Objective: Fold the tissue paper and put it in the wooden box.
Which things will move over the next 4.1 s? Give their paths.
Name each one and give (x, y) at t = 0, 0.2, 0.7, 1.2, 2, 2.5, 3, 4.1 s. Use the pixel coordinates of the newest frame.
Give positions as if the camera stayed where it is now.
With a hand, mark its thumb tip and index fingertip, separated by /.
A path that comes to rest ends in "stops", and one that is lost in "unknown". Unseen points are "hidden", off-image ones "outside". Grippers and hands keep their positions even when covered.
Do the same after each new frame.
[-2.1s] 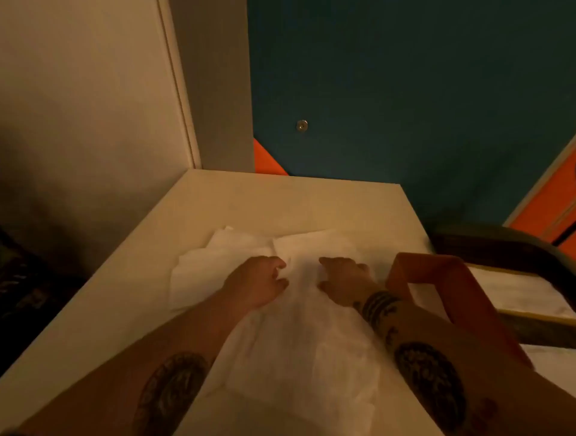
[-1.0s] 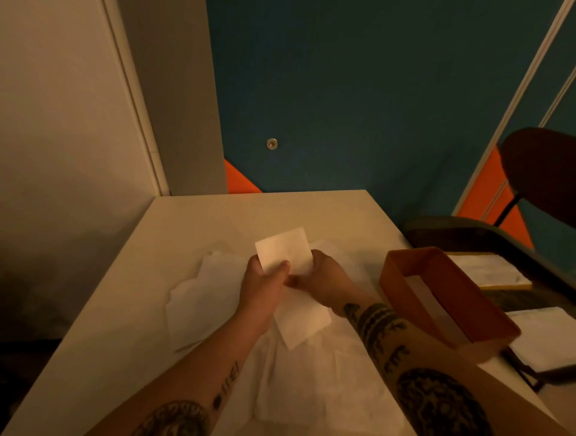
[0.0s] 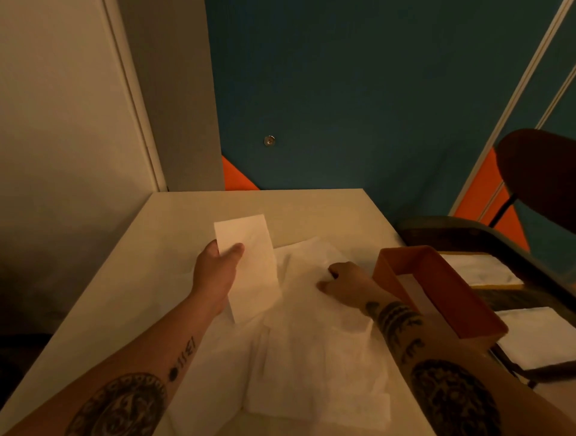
white tissue paper: (249, 267) (243, 268) (274, 272) (290, 271) (276, 261) (276, 280) (280, 277) (282, 276)
left hand: (240, 243)/(238, 241) (230, 243)/(232, 241) (254, 247)/(259, 247) (279, 230)/(273, 237) (253, 266)/(244, 251) (259, 292)/(246, 262) (262, 291)/(248, 261) (253, 270)/(253, 261)
right hand: (318, 280)/(327, 279) (325, 246)/(326, 246) (333, 237)/(331, 227) (291, 252)/(303, 245) (306, 260)/(312, 256) (290, 289)/(311, 259) (294, 287)/(316, 256) (302, 256)/(311, 233)

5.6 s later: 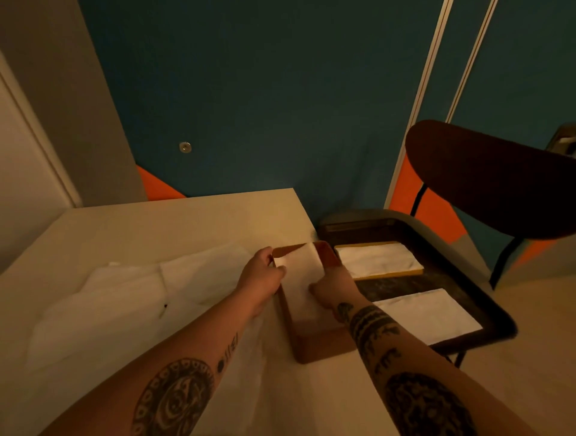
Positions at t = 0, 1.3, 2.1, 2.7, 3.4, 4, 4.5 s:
white tissue paper: (205, 274) (205, 274) (200, 282) (168, 278) (142, 296) (163, 262) (137, 277)
left hand: (282, 265)/(271, 244) (159, 281)/(154, 276) (151, 279)/(153, 265) (142, 263)/(145, 264) (107, 278)/(111, 288) (123, 254)/(136, 247) (115, 260)/(118, 258)
right hand: (312, 283)/(318, 277) (222, 255)/(239, 255) (189, 266)/(196, 261) (167, 252)/(174, 252) (195, 263)/(203, 263) (162, 221)/(169, 225) (186, 238)/(186, 238)

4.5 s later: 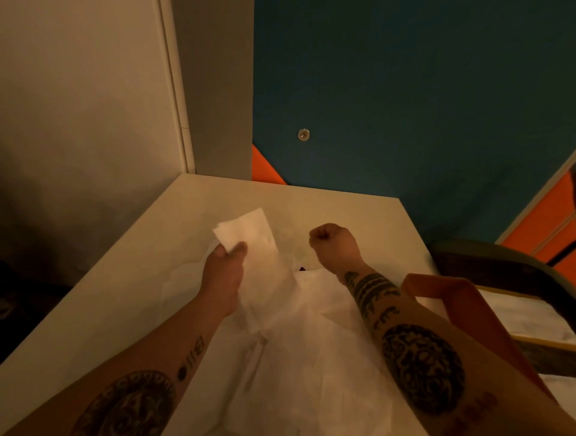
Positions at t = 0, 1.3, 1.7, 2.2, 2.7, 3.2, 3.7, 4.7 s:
white tissue paper: (258, 265) (314, 253) (314, 280) (287, 277) (275, 327) (277, 325) (284, 316) (354, 294)
left hand: (245, 243)/(247, 242) (269, 232)/(267, 228) (301, 245)/(296, 242) (263, 258)/(254, 245) (243, 334)/(240, 300) (253, 319)/(247, 301) (255, 303)/(253, 299) (327, 277)/(326, 268)
right hand: (312, 237)/(310, 236) (353, 207)/(350, 209) (316, 251)/(319, 241) (315, 290)/(324, 277) (291, 341)/(311, 314) (303, 334)/(314, 320) (314, 322)/(318, 319) (368, 284)/(369, 283)

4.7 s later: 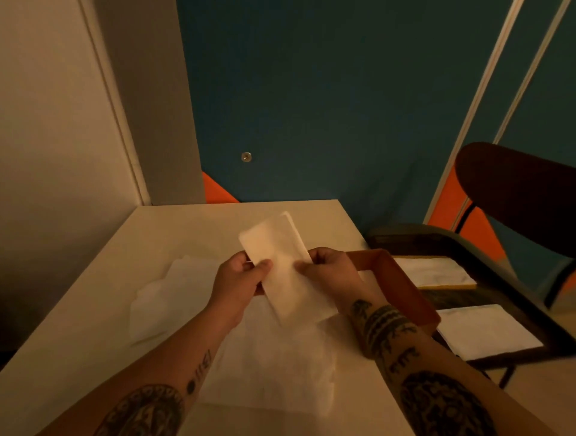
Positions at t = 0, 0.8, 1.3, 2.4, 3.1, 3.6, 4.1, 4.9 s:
white tissue paper: (286, 268) (374, 282) (367, 290) (372, 299) stops
white tissue paper: hidden hidden hidden (267, 318) (234, 309) (200, 318) (205, 315) (223, 311)
left hand: (268, 262)/(267, 256) (351, 271)/(332, 247) (349, 275)/(339, 253) (212, 311)/(212, 303) (218, 285)/(219, 282) (187, 292)/(187, 287) (195, 287)/(199, 282) (214, 272)/(219, 275)
right hand: (296, 260)/(299, 259) (381, 271)/(384, 269) (371, 288)/(373, 269) (281, 313)/(289, 309) (256, 300)/(265, 300) (272, 323)/(277, 325) (271, 265)/(269, 267) (227, 285)/(235, 275)

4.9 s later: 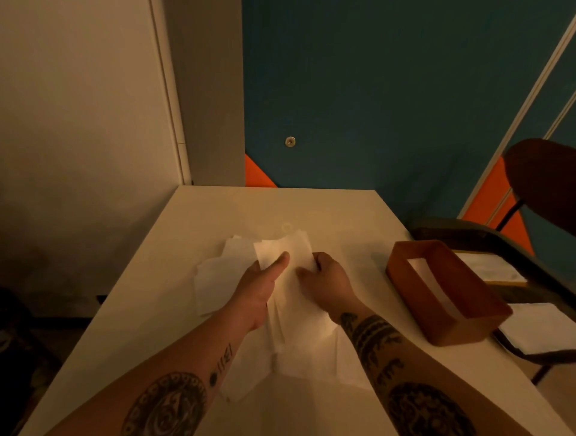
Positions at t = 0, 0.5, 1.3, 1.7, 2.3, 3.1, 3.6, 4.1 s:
white tissue paper: (293, 289) (275, 261) (292, 289) (297, 297) (310, 276) (454, 245) (448, 272) (431, 280)
left hand: (290, 251)/(285, 255) (266, 247)/(266, 242) (263, 288)/(255, 259) (267, 292)/(263, 272) (283, 246)/(271, 224) (422, 228)/(413, 217) (417, 264)/(399, 240) (415, 261)/(403, 243)
right hand: (299, 265)/(303, 256) (300, 287)/(307, 275) (319, 286)/(323, 268) (321, 296)/(325, 286) (323, 253)/(321, 258) (448, 231)/(453, 231) (446, 263)/(445, 259) (435, 284)/(433, 278)

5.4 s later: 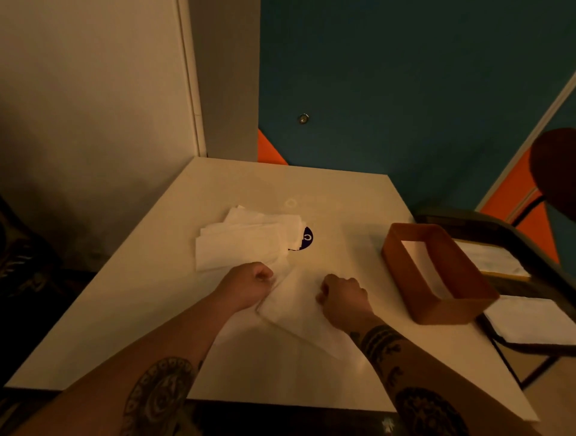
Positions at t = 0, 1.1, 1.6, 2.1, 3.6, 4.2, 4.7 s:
white tissue paper: (297, 306) (321, 258) (274, 240) (262, 239) (290, 225) (306, 233) (316, 215)
left hand: (269, 281)/(273, 276) (327, 225)/(313, 226) (267, 218)/(262, 218) (252, 219)/(249, 215) (274, 207)/(274, 200) (304, 203)/(292, 197) (292, 207)/(281, 196)
right hand: (319, 293)/(323, 292) (331, 240)/(336, 237) (305, 293)/(314, 284) (307, 289)/(315, 281) (356, 195)/(349, 196) (321, 206)/(322, 205) (340, 224)/(345, 218)

